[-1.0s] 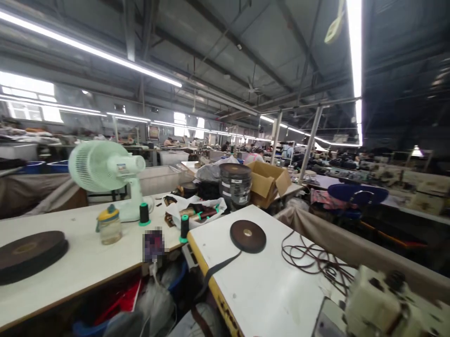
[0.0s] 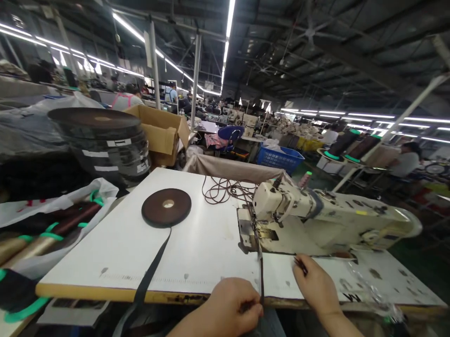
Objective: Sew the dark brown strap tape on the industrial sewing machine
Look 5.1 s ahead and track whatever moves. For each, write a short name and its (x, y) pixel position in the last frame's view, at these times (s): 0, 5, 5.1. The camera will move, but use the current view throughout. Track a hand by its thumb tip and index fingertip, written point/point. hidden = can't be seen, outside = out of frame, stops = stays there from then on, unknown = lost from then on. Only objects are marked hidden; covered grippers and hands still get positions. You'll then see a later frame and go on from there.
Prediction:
pink thread snips: (300, 265) (310, 264) (310, 265)
right hand: (298, 262)/(295, 261) (304, 258)/(304, 253) (305, 259)/(304, 254)

